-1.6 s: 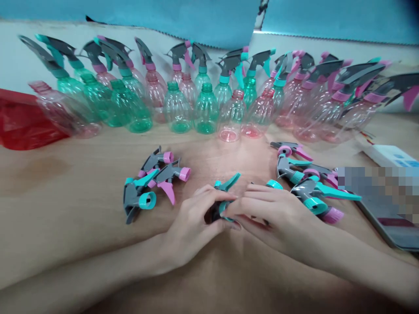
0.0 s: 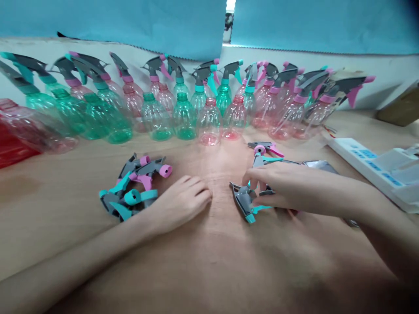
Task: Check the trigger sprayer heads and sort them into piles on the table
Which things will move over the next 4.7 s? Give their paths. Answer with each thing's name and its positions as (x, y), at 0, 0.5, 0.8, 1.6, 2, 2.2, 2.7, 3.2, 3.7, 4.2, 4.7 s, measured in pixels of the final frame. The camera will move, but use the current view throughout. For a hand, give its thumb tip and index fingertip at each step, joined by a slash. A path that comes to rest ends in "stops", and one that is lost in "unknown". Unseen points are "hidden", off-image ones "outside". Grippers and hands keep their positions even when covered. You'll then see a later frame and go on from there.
gray and teal trigger sprayer head: (245, 201) (245, 201) (245, 196) (194, 202) (194, 189) (196, 191) (194, 190) (193, 189) (193, 193) (194, 191) (196, 186)
left hand: (208, 199)/(210, 198) (216, 224)/(226, 228) (212, 196)/(217, 197) (219, 215)/(217, 196) (213, 201)/(215, 184) (215, 205)/(218, 186) (214, 204)/(216, 188) (207, 200)/(215, 185) (206, 203)/(216, 185) (213, 197)/(215, 187) (210, 192)/(215, 178)
right hand: (257, 198)/(258, 196) (253, 188)/(248, 181) (254, 194)/(247, 187) (206, 204)/(217, 191) (219, 191)/(223, 191) (219, 197)/(221, 196) (213, 197)/(219, 188) (217, 200)/(218, 191) (222, 195)/(221, 192) (226, 197)/(227, 200) (228, 179)/(247, 171)

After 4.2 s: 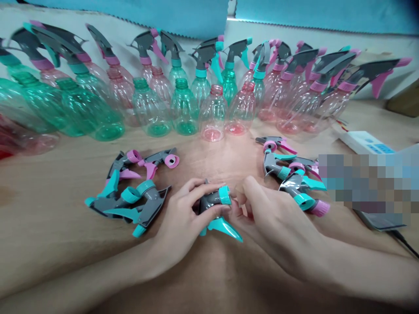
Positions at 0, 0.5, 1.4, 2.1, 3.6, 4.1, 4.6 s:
gray and teal trigger sprayer head: (210, 208) (211, 202) (220, 207) (217, 208) (215, 208) (206, 217) (203, 213)
left hand: (224, 204)/(226, 192) (222, 200)/(226, 182) (228, 207)/(233, 188) (228, 206)/(235, 186) (223, 202)/(230, 196) (219, 191)/(223, 198) (211, 182)/(217, 189)
right hand: (241, 206)/(246, 213) (245, 186)/(272, 178) (248, 197)/(252, 199) (244, 200)/(243, 192) (244, 205)/(232, 190) (239, 215)/(236, 203) (220, 221)/(223, 207)

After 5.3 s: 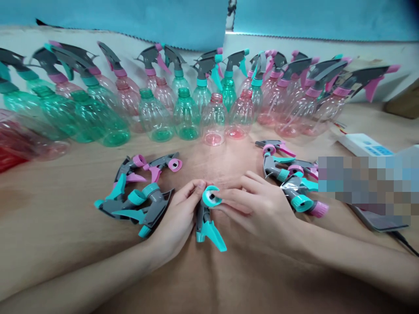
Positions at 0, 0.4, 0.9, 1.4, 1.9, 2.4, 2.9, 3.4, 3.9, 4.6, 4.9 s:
gray and teal trigger sprayer head: (206, 212) (206, 212) (211, 215) (190, 177) (141, 179) stops
gray and teal trigger sprayer head: (296, 189) (296, 189) (296, 189) (296, 189) (296, 189) (298, 192) (300, 191) (227, 220) (208, 196) stops
left hand: (211, 187)/(214, 192) (210, 184)/(212, 193) (210, 186)/(213, 191) (198, 178)/(214, 191) (225, 215)/(229, 212) (225, 211)/(227, 211) (229, 212)/(228, 209) (226, 225)/(226, 207) (217, 206)/(215, 189) (216, 211)/(221, 199) (216, 210)/(220, 200)
right hand: (220, 205)/(215, 199) (221, 204)/(214, 205) (212, 216)/(217, 186) (180, 182)/(195, 154) (155, 162)/(169, 153) (288, 196)/(283, 177) (286, 204)/(289, 195) (213, 221)/(233, 208) (227, 202)/(230, 198) (227, 208)/(227, 198) (224, 209)/(230, 193)

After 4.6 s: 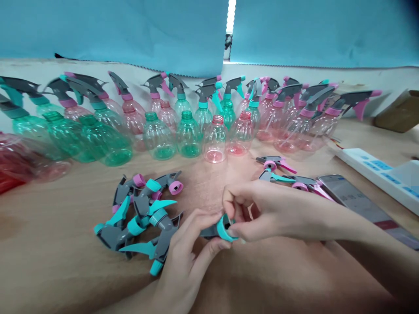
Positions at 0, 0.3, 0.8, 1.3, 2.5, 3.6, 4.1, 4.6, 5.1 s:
right hand: (237, 236)/(237, 225) (234, 238)/(240, 219) (230, 240)/(239, 230) (239, 233)/(241, 229) (237, 219)/(242, 207) (242, 224)/(237, 219) (244, 233)/(224, 209) (246, 233)/(225, 212) (246, 237)/(225, 216)

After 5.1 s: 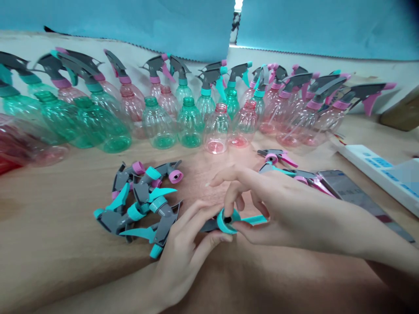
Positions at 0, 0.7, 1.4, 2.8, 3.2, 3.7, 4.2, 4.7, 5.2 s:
gray and teal trigger sprayer head: (223, 222) (222, 221) (222, 218) (189, 184) stops
gray and teal trigger sprayer head: hidden hidden hidden hidden (267, 177) (260, 177) (227, 236) (222, 223) (222, 222)
left hand: (225, 230)/(235, 216) (224, 228)/(230, 214) (223, 227)/(224, 207) (226, 243)/(230, 241) (226, 235)/(231, 235) (225, 233)/(231, 234) (235, 247)/(233, 221) (229, 231)/(228, 212) (224, 228)/(228, 208)
right hand: (245, 225)/(225, 204) (246, 219)/(237, 224) (248, 250)/(243, 209) (241, 202)/(238, 184) (271, 188)/(262, 169) (259, 186)/(260, 178) (222, 238)/(237, 223) (243, 216)/(247, 216) (238, 222)/(244, 210)

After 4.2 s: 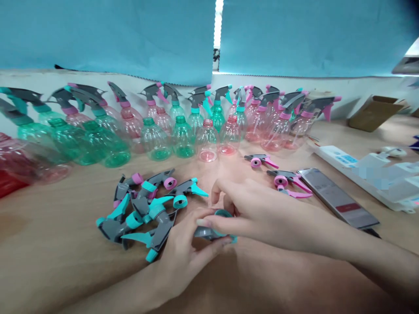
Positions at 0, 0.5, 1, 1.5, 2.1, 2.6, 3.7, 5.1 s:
gray and teal trigger sprayer head: (215, 227) (211, 217) (211, 216) (213, 218) (213, 219) (210, 219) (214, 227) (218, 226)
left hand: (224, 238)/(220, 215) (218, 225)/(217, 209) (214, 222)/(217, 205) (219, 229)/(220, 211) (217, 229)/(218, 213) (213, 230)/(213, 212) (210, 233)/(217, 217) (221, 234)/(224, 219)
right hand: (208, 223)/(222, 215) (226, 207)/(229, 207) (223, 213)/(226, 202) (225, 213)/(223, 208) (229, 215)/(239, 229) (227, 220)/(217, 230) unknown

